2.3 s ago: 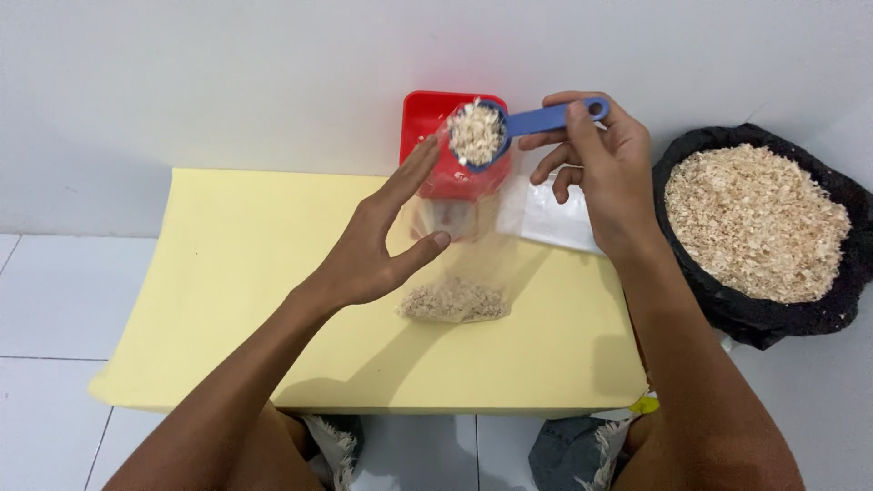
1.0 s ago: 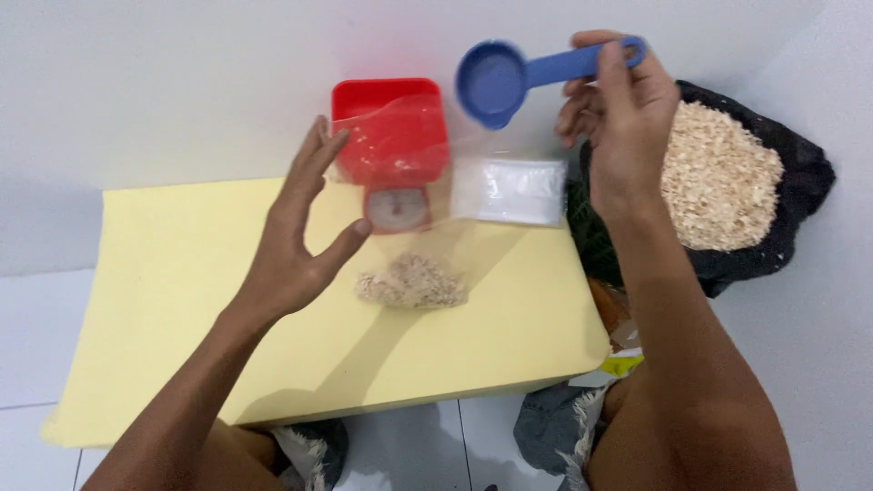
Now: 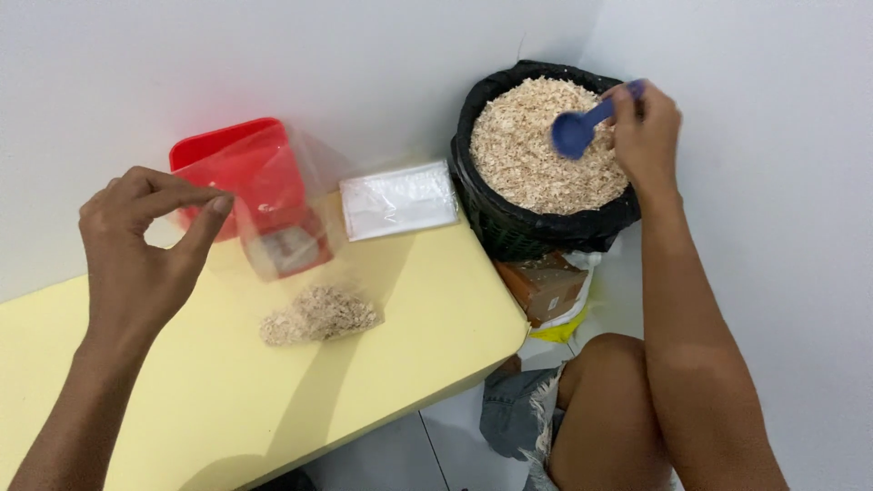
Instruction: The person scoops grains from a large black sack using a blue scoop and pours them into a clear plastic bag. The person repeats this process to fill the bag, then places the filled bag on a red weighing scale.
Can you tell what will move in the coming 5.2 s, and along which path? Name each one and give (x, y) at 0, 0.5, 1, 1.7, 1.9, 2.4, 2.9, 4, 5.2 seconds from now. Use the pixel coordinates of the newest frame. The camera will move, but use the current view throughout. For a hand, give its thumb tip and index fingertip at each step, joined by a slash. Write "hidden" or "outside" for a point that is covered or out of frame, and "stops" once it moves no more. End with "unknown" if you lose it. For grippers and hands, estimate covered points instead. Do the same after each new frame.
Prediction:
blue plastic scoop: (591, 120) (615, 128) (601, 135) (597, 118) (598, 119) (598, 114) (593, 89) (310, 160) (296, 198)
clear plastic bag with grains: (289, 245) (290, 240) (290, 240) (290, 240) (290, 240) (290, 240) (290, 240) (313, 258) (294, 240)
left hand: (227, 198)/(222, 202) (226, 194)/(225, 192) (513, 286)/(524, 216) (522, 281)/(538, 209) (522, 283)/(540, 210) (520, 286)/(539, 212) (378, 238)/(385, 191) (231, 244)/(205, 179) (161, 250)/(178, 213)
right hand: (619, 89)/(605, 98) (632, 115)/(622, 114) (625, 119)/(605, 130) (646, 128)/(627, 125) (647, 126)/(629, 124) (648, 126)/(630, 122) (643, 93)/(629, 92) (337, 132)/(318, 132) (312, 169)/(300, 174)

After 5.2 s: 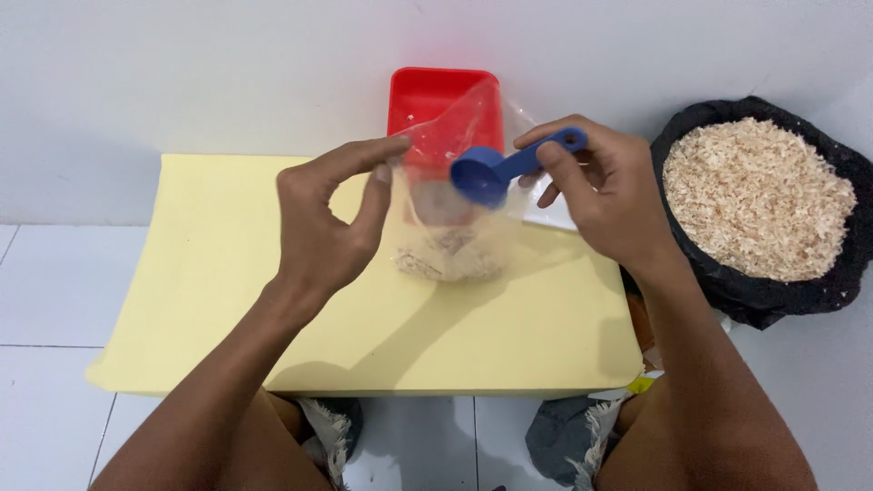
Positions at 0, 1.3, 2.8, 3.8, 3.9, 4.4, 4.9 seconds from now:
blue plastic scoop: (507, 168) (806, 135) (818, 204) (820, 183) (824, 186) (855, 137) (690, 65)
clear plastic bag with grains: (450, 202) (468, 193) stops
left hand: (377, 173)/(411, 145) (477, 182)/(489, 155) (650, 326)/(713, 259) (647, 330)/(714, 260) (648, 331)/(713, 261) (660, 280)/(778, 229) (433, 161)/(440, 123)
right hand: (541, 145)/(520, 145) outside/(831, 124) outside/(866, 211) outside/(857, 199) outside/(863, 202) outside (783, 91)/(746, 79)

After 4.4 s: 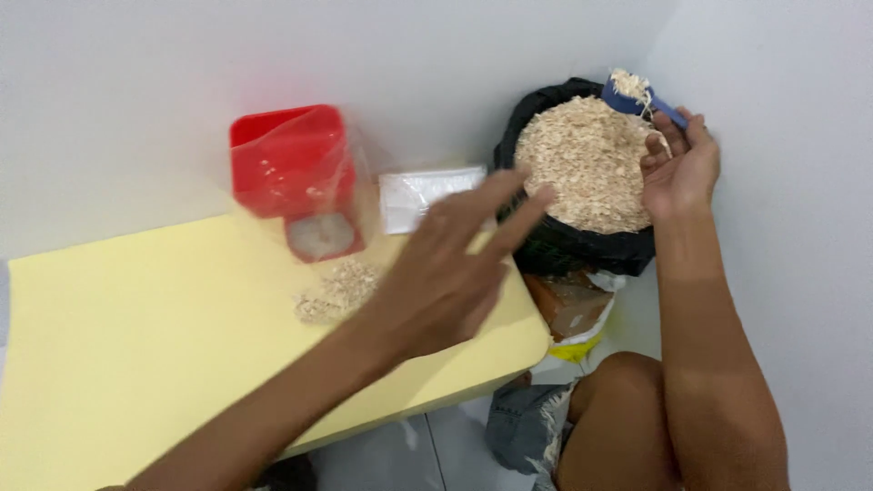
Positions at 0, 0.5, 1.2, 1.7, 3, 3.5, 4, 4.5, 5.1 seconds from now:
blue plastic scoop: (644, 100) (473, 72) (360, 155) (372, 175) (314, 175) (324, 69) (451, 139) (408, 136) (401, 167)
clear plastic bag with grains: (321, 225) (321, 225) (337, 245) (342, 253) (340, 249) (338, 241) stops
left hand: (494, 263)/(541, 200) (241, 211)/(239, 174) (298, 244)/(257, 167) (313, 259)/(278, 177) (322, 265)/(281, 179) (314, 259)/(266, 175) (308, 257)/(260, 174) (317, 266)/(272, 183) (315, 265)/(269, 182)
right hand: (699, 116)/(680, 111) (543, 81)/(519, 75) (402, 113)/(383, 127) (377, 118)/(373, 143) (337, 154)/(318, 165) (372, 61)/(366, 54) (420, 149)/(424, 155) (339, 147)/(371, 139) (345, 176)/(351, 176)

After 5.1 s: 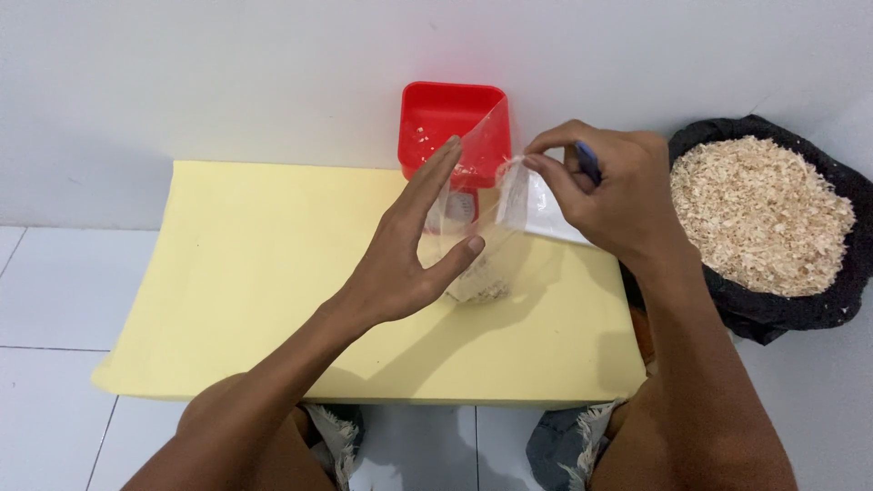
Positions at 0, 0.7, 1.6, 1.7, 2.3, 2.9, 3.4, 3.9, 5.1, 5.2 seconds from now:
blue plastic scoop: (587, 161) (579, 166) (569, 193) (589, 221) (596, 195) (581, 212) (635, 173) (812, 161) (818, 231) (813, 232)
clear plastic bag with grains: (476, 218) (461, 203) (453, 214) (461, 209) (466, 212) (458, 216) (458, 214) (456, 223) stops
left hand: (479, 236)/(462, 145) (445, 200)/(415, 113) (453, 197)/(406, 121) (450, 198)/(403, 103) (397, 182)/(408, 175) (391, 170)/(400, 169) (390, 163)/(400, 167) (394, 126)/(385, 155) (652, 343)/(695, 283) (652, 343)/(694, 280)
right hand: (524, 157)/(531, 158) (534, 168)/(532, 172) (526, 195)/(526, 195) (549, 179)/(549, 174) (568, 158)/(558, 157) (551, 167)/(544, 169) (659, 125)/(645, 110) (844, 138)/(815, 142) (861, 222)/(827, 226) (838, 224)/(812, 244)

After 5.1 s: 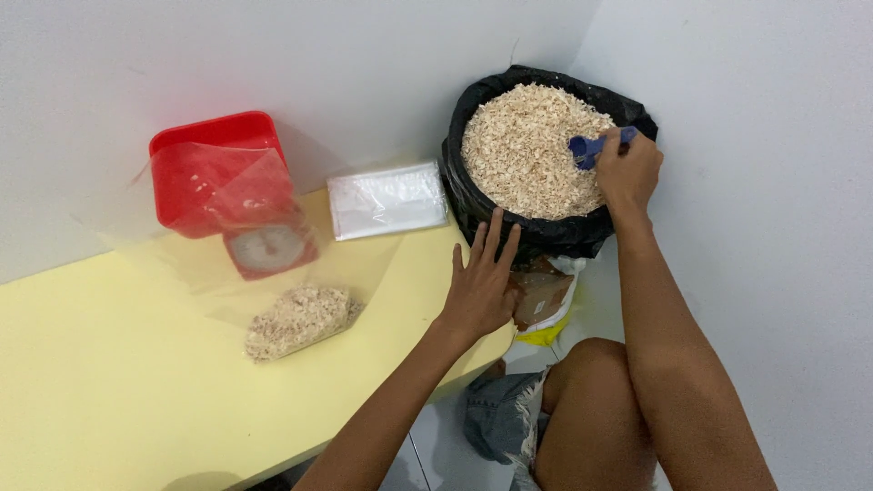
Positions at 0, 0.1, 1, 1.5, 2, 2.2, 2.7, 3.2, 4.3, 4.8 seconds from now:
blue plastic scoop: (596, 147) (593, 150) (600, 134) (593, 133) (537, 77) (443, 78) (237, 146) (236, 196) (505, 103) (576, 140)
clear plastic bag with grains: (262, 259) (262, 259) (262, 259) (262, 259) (262, 259) (262, 259) (255, 274) (253, 276) (265, 260) (265, 260)
left hand: (508, 292)/(518, 227) (508, 291)/(517, 225) (502, 286)/(517, 224) (501, 286)/(517, 228) (201, 211)/(217, 191) (40, 222)/(77, 208) (131, 258)/(125, 194) (152, 265)/(128, 196) (259, 295)/(252, 279) (517, 298)/(523, 218)
right hand: (619, 130)/(601, 141) (606, 138)/(596, 159) (646, 142)/(627, 142) (641, 139)/(622, 138) (598, 81)/(576, 83) (505, 76)/(480, 75) (267, 109)/(267, 119) (234, 167)/(224, 175) (535, 72)/(523, 85) (588, 122)/(581, 137)

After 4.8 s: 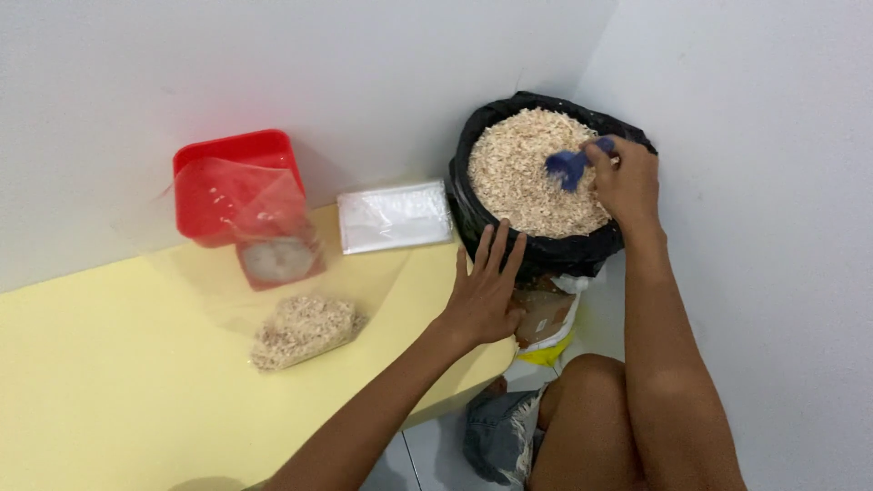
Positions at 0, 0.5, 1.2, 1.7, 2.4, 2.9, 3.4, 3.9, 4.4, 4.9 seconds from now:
blue plastic scoop: (577, 161) (593, 168) (594, 167) (597, 164) (596, 144) (492, 86) (270, 165) (256, 211) (323, 127) (547, 173)
left hand: (518, 311)/(525, 234) (517, 312)/(524, 239) (518, 307)/(527, 241) (516, 309)/(525, 241) (522, 299)/(543, 230) (213, 243)/(175, 183) (195, 270)/(170, 200) (197, 271)/(163, 199) (215, 285)/(113, 199) (423, 330)/(447, 288)
right hand: (588, 145)/(582, 159) (605, 152)/(598, 170) (638, 165)/(625, 166) (637, 165)/(626, 164) (639, 150)/(627, 149) (554, 89)/(532, 83) (302, 130)/(294, 138) (264, 195)/(256, 200) (363, 92)/(354, 99) (562, 143)/(560, 157)

